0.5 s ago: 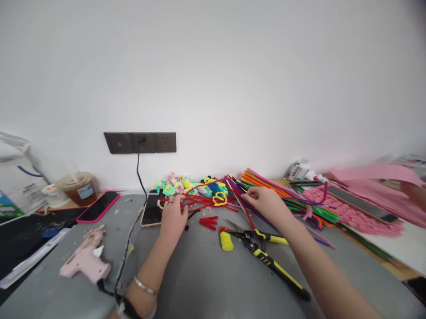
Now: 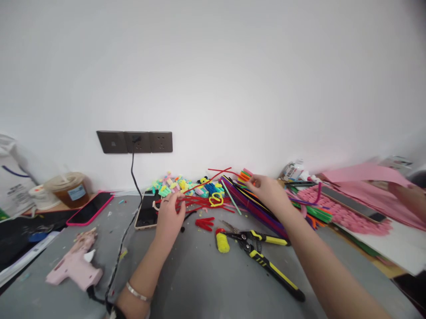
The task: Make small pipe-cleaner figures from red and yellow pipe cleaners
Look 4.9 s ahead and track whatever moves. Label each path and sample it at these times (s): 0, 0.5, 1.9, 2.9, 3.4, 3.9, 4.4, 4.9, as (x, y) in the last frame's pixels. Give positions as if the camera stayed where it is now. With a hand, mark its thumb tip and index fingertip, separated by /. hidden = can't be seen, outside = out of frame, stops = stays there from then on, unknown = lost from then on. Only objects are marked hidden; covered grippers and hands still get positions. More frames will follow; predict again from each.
red pipe cleaner: (238, 175) (258, 186) (196, 193) (200, 196) (200, 195) (203, 195) (203, 199) (206, 210)
curved red pipe cleaner: (204, 183) (204, 192) hidden hidden hidden hidden hidden hidden
left hand: (182, 202)/(185, 198) (187, 199)/(188, 190) (201, 204)/(202, 215) (198, 202)/(188, 220) (198, 204)/(191, 219) (202, 206)/(192, 223) (204, 207)/(194, 223) (202, 204)/(211, 217)
right hand: (248, 184)/(249, 188) (263, 186)/(276, 194) (198, 191)/(200, 194) (205, 185)/(207, 189) (206, 185)/(209, 184) stops

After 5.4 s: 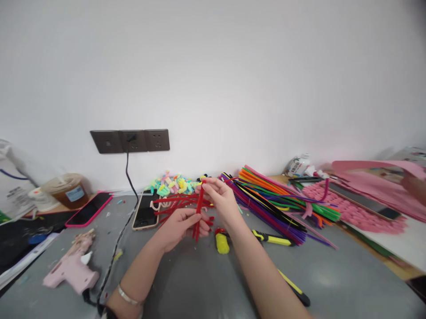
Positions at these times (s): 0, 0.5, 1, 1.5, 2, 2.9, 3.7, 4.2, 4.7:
red pipe cleaner: (199, 209) (191, 199) (190, 198) (192, 200) (193, 201) (192, 200) (194, 198) (198, 200) (193, 195)
bundle of multicolored pipe cleaners: (265, 209) (274, 191) (280, 178) (256, 203) stops
scissors with red and yellow handles: hidden hidden hidden hidden hidden hidden (204, 223) (228, 225) hidden
left hand: (205, 214)/(208, 220) (197, 205)/(199, 207) (197, 204)/(199, 207) (199, 206)/(200, 209) (200, 206)/(202, 209) (199, 206)/(200, 211) (208, 215)/(205, 215) (197, 205)/(207, 212) (194, 202)/(199, 199)

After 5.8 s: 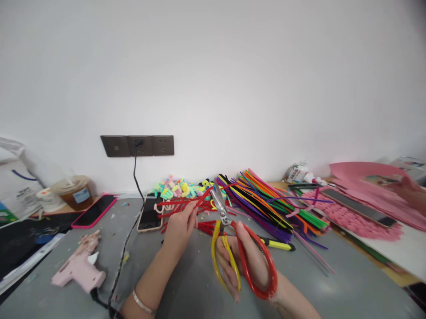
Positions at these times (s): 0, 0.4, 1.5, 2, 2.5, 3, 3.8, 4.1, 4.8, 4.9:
red pipe cleaner: (201, 199) (201, 200) (194, 197) (202, 201) (214, 205) (214, 193) (215, 201) (214, 204) (219, 199) (218, 198)
left hand: (195, 209)/(200, 205) (194, 209)/(199, 205) (193, 205)/(197, 211) (201, 208)/(203, 219) (197, 208)/(198, 213) (212, 218)/(205, 226) (191, 199)/(188, 210) (188, 199)/(186, 210) (201, 204)/(200, 210) (199, 203)/(197, 209)
right hand: (233, 218)/(227, 262) (232, 221)/(234, 262) (249, 194)/(249, 194) (203, 202)/(205, 207) (219, 185)/(217, 200) (207, 197)/(207, 203) (205, 201)/(205, 208) stops

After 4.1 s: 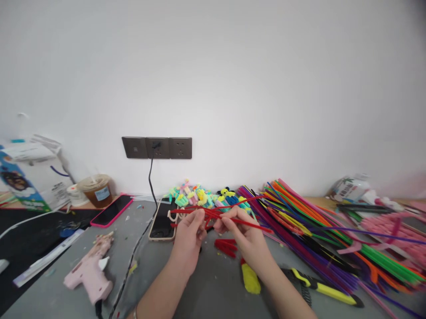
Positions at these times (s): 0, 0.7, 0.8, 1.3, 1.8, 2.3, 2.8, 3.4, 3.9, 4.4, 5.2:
red pipe cleaner: (238, 222) (245, 216) (243, 215) (243, 217) (240, 206) (225, 212) (243, 212) (240, 211) (233, 216) (236, 213) (234, 210)
left hand: (205, 211)/(202, 223) (221, 219)/(220, 226) (219, 218)/(216, 224) (213, 216)/(212, 221) (228, 230)/(225, 238) (234, 241)/(230, 251) (224, 224)/(217, 233) (213, 213)/(215, 220) (238, 242)/(232, 249) (229, 230)/(222, 242) (207, 210)/(209, 219)
right hand: (223, 217)/(222, 225) (225, 214)/(227, 222) (224, 214)/(225, 223) (221, 217)/(220, 225) (230, 212)/(230, 227) (223, 218)/(236, 237) (231, 212)/(233, 220) (232, 210)/(231, 219) (229, 213)/(229, 228) (233, 210)/(232, 218) (230, 211)/(228, 221)

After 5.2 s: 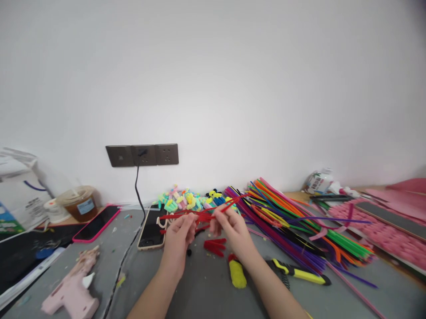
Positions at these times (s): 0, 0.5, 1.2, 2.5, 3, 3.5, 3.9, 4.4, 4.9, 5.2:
red pipe cleaner: (218, 211) (215, 217) (215, 214) (216, 217) (202, 219) (197, 222) (204, 217) (217, 225) (216, 225) (214, 221)
left hand: (194, 213)/(196, 221) (222, 240)/(217, 250) (206, 221)/(202, 230) (214, 229)/(208, 241) (194, 214)/(194, 224) (189, 211)/(187, 224) (196, 213)/(195, 223) (218, 233)/(214, 242) (219, 236)/(210, 247) (214, 231)/(209, 243)
right hand: (214, 212)/(214, 222) (213, 214)/(218, 230) (215, 210)/(214, 224) (214, 214)/(219, 224) (206, 221)/(214, 228) (201, 226)/(207, 231) (213, 213)/(212, 218) (218, 208)/(215, 223) (217, 208)/(213, 222) (220, 207)/(212, 217)

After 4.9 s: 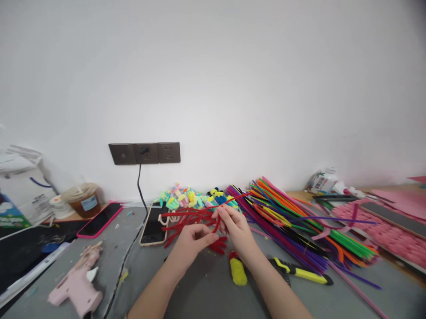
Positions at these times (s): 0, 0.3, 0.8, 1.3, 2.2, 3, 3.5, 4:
red pipe cleaner: (217, 222) (216, 218) (201, 216) (201, 224) (209, 214) (205, 216) (205, 220) (206, 221)
left hand: (221, 234)/(211, 245) (216, 228)/(211, 240) (192, 211)/(192, 218) (201, 217)/(200, 226) (206, 219)/(207, 217) (202, 216)/(199, 218) (203, 219)/(201, 221) (204, 221)/(205, 225)
right hand: (219, 206)/(214, 219) (221, 205)/(214, 215) (209, 220)/(213, 227) (195, 232)/(201, 233) (213, 212)/(216, 216) (208, 218)/(214, 224) (205, 221)/(214, 227) (204, 223)/(213, 229)

